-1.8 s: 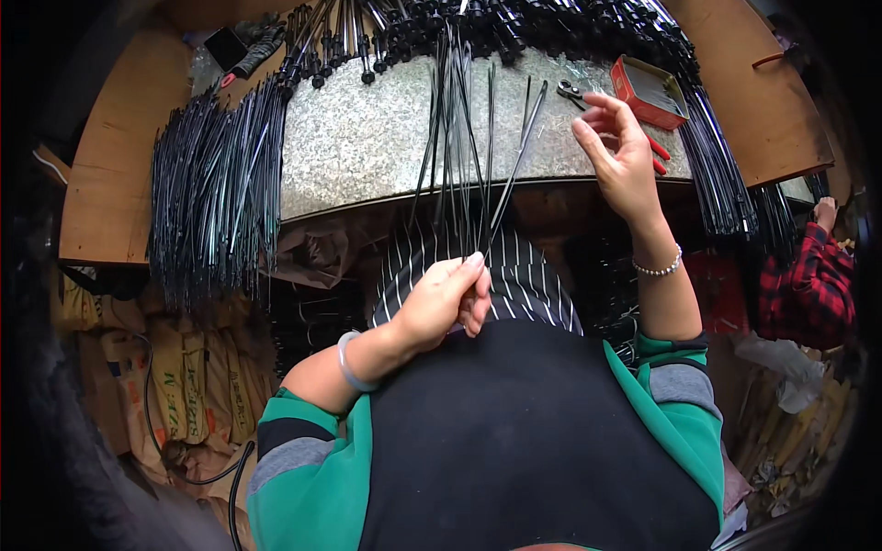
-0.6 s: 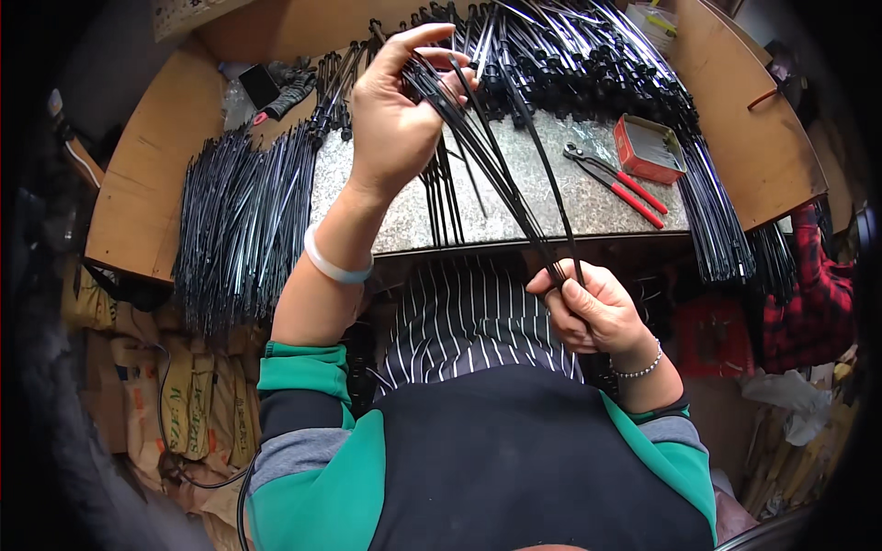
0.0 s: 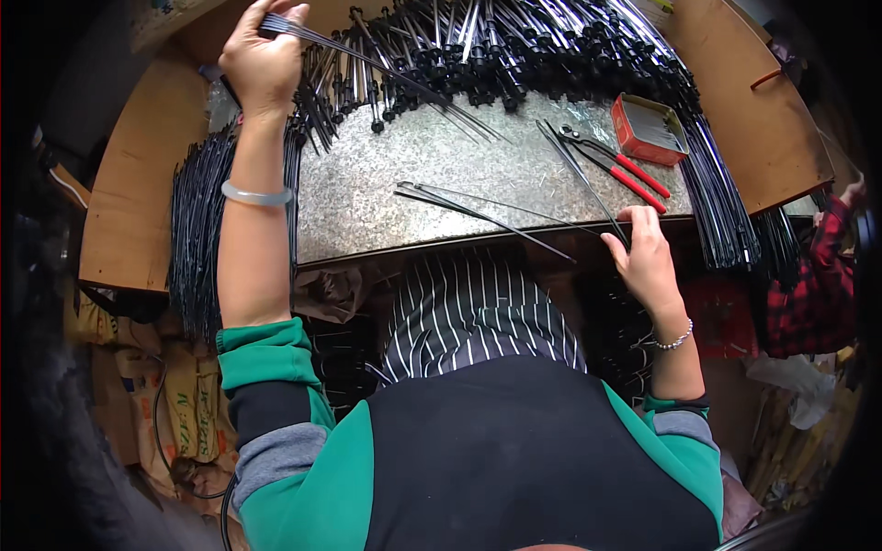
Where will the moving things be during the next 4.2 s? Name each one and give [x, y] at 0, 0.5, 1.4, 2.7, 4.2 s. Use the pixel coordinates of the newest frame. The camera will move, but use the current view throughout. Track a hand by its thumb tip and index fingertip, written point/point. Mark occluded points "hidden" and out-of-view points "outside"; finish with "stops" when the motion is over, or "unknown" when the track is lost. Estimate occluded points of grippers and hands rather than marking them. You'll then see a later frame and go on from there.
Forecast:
bunch of black umbrella ribs: [372, 66] [406, 97] [404, 114] [424, 144] [514, 115]
left hand: [303, 4]/outside [373, 12]/outside [374, 25]/outside [433, 63]/outside [468, 44]/[498, 44]
right hand: [613, 227]/[625, 218] [643, 228]/[643, 227] [560, 246]/[575, 234] [683, 217]/[652, 245] [616, 258]/[585, 254]

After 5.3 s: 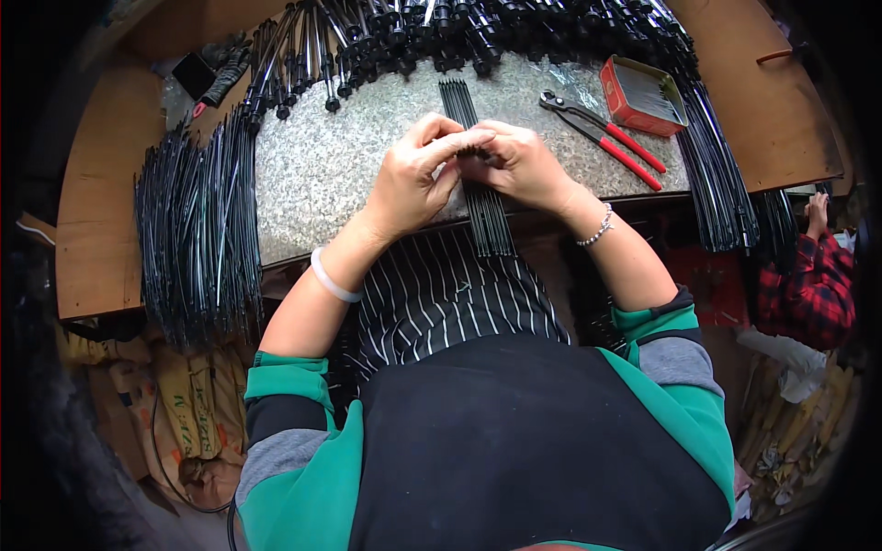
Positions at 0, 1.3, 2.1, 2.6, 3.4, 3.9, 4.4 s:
bunch of black umbrella ribs: [475, 172] [483, 165] [485, 170] [484, 171] [486, 174] [486, 167] [492, 201]
thin silver wire: hidden hidden [527, 169] [520, 169] [510, 179] [497, 205] [537, 261]
left hand: [473, 164]/[487, 133] [488, 181]/[543, 173] [488, 182]/[539, 178] [493, 180]/[534, 180] [495, 191]/[534, 184] [501, 215]/[499, 190] [484, 292]/[522, 188]
right hand: [466, 168]/[463, 150] [623, 108]/[623, 96] [555, 174]/[549, 162] [540, 177]/[531, 162] [537, 183]/[520, 167] [517, 214]/[504, 196] [637, 88]/[639, 85]

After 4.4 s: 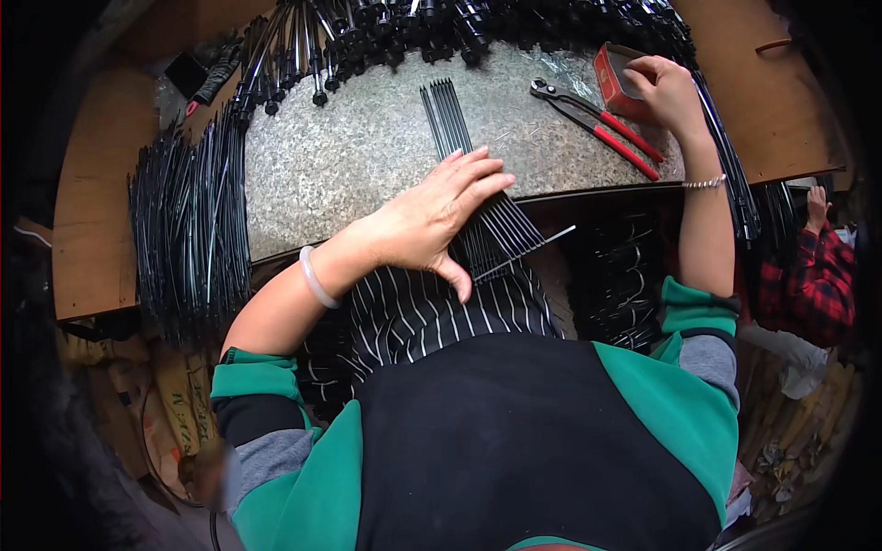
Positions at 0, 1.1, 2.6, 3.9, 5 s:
bunch of black umbrella ribs: [475, 193] [411, 278] [408, 276] [505, 207] [536, 175]
thin silver wire: [524, 253] [342, 391] [335, 388] [484, 150] [528, 92]
thin silver wire: hidden [499, 187] [496, 183] hidden [477, 277]
left hand: [471, 286]/[506, 178] [415, 355]/[429, 284] [411, 350]/[425, 288] [520, 297]/[518, 248] unknown
right hand: [625, 73]/[628, 70] [527, 199]/[524, 192] [526, 202]/[516, 185] [493, 289]/[471, 219] [514, 204]/[486, 194]

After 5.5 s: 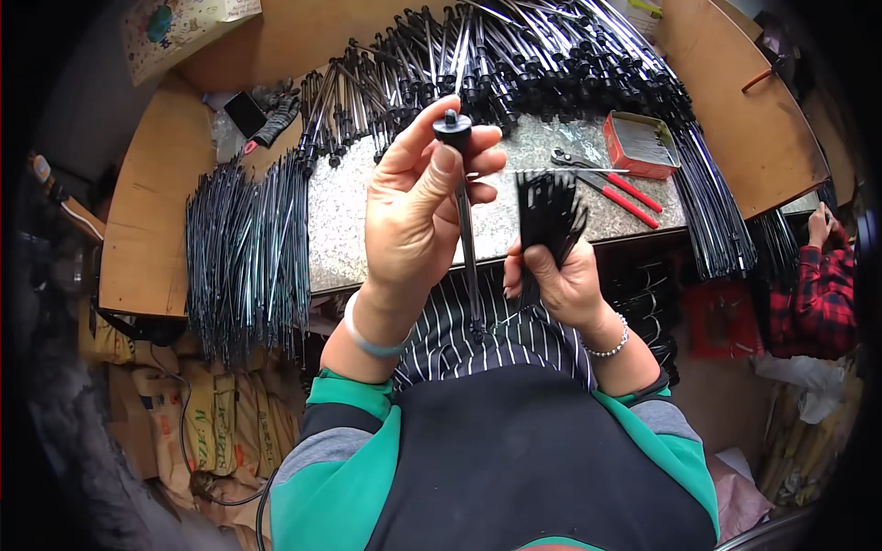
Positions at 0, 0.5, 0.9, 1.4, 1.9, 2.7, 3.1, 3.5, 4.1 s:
bunch of black umbrella ribs: [547, 231] [493, 210] [490, 208] [492, 217] [463, 218] [474, 239] [478, 245] [467, 250] [464, 241]
metal umbrella shaft with black fittings: [466, 234] [448, 232] [445, 229] [465, 233] [449, 234] [456, 254] [468, 263] [460, 269] [460, 257]
thin silver wire: [551, 171] [478, 146] [479, 140] [484, 163] [471, 159] [481, 186] [475, 187] [454, 202] [482, 183]
left hand: [437, 154]/[447, 99] [427, 159]/[427, 112] [424, 162]/[422, 126] [431, 169]/[461, 140] [403, 163]/[435, 142] [441, 195]/[443, 161] [428, 204]/[438, 170] [414, 216]/[426, 180] [421, 192]/[452, 165]
right hand: [526, 254]/[507, 255] [479, 233]/[464, 234] [473, 223]/[458, 234] [482, 228]/[464, 216] [452, 227]/[452, 204] [471, 238]/[466, 207] [471, 245]/[468, 235] [461, 255]/[461, 243] [458, 240]/[461, 229]

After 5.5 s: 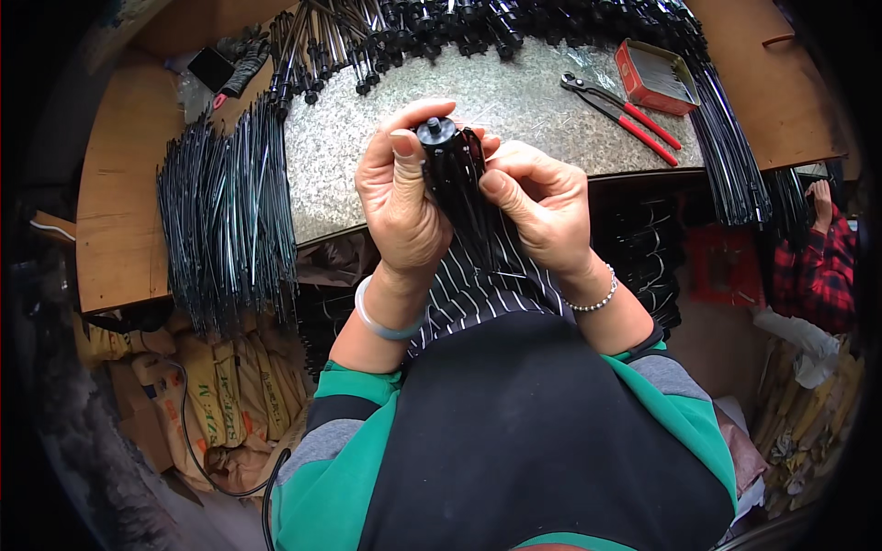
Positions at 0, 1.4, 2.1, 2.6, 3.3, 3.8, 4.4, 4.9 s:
bunch of black umbrella ribs: [464, 196] [426, 206] [408, 170] [417, 187] [418, 189] [413, 190] [426, 187] [406, 181]
red-handled pincers: [622, 114] [615, 108] [543, 169] [546, 234] [538, 241] [526, 221] [550, 196] [601, 117]
metal umbrella shaft with black fittings: [466, 209] [453, 228] [412, 177] [419, 189] [422, 191] [415, 192] [429, 189] [420, 194]
thin silver wire: [485, 161] [433, 167] [435, 142] [441, 168] [441, 173] [434, 171] [450, 170] hidden
left hand: [387, 141]/[441, 103] [456, 145]/[464, 125] [441, 132]/[445, 118] [463, 147]/[465, 124] [457, 152]/[470, 137] [459, 158]/[469, 142] [474, 160]/[479, 137] [356, 87]/[387, 50]
right hand: [480, 179]/[479, 176] [613, 119]/[626, 120] [585, 237]/[591, 213] [591, 299]/[588, 269] [579, 303]/[543, 272] [556, 280]/[532, 209] [580, 226]/[580, 200] [612, 141]/[620, 108]

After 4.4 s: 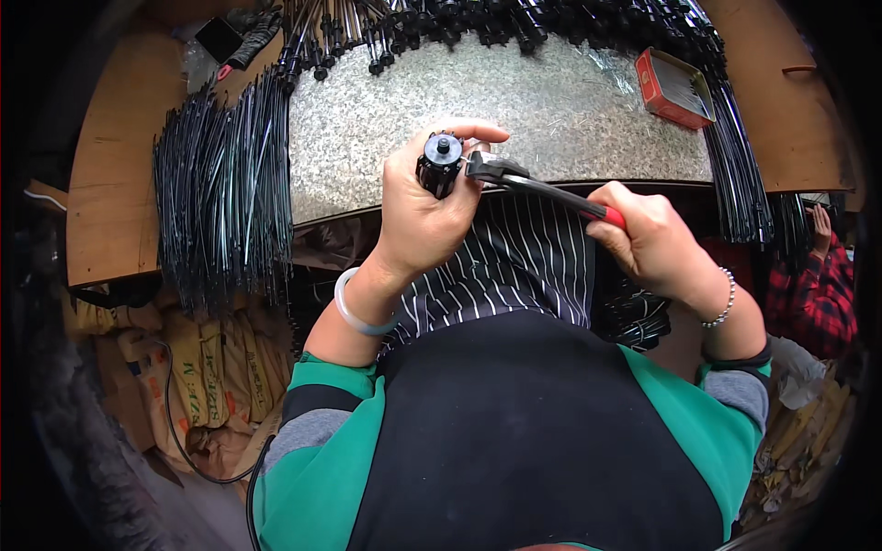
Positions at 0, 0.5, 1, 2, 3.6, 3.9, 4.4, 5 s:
bunch of black umbrella ribs: [440, 176] [420, 169] [612, 69] [524, 71] [516, 96] [516, 107] [515, 96] [546, 105]
red-handled pincers: [562, 197] [616, 122] [648, 122] stops
metal umbrella shaft with black fittings: [442, 179] [434, 184] [644, 45] [529, 8] [507, 15] [511, 25] [511, 9] [535, 32]
left hand: [493, 154]/[500, 130] [377, 64]/[412, 29] [538, 150]/[536, 124] outside [545, 49]/outside [545, 73]/outside [537, 34]/outside unknown
right hand: [591, 231]/[594, 205] [624, 148]/[636, 116] [545, 76]/[532, 25] [539, 44]/outside [522, 124]/[546, 64] [522, 120]/[541, 66] [515, 105]/[559, 42] [552, 102]/[531, 35]

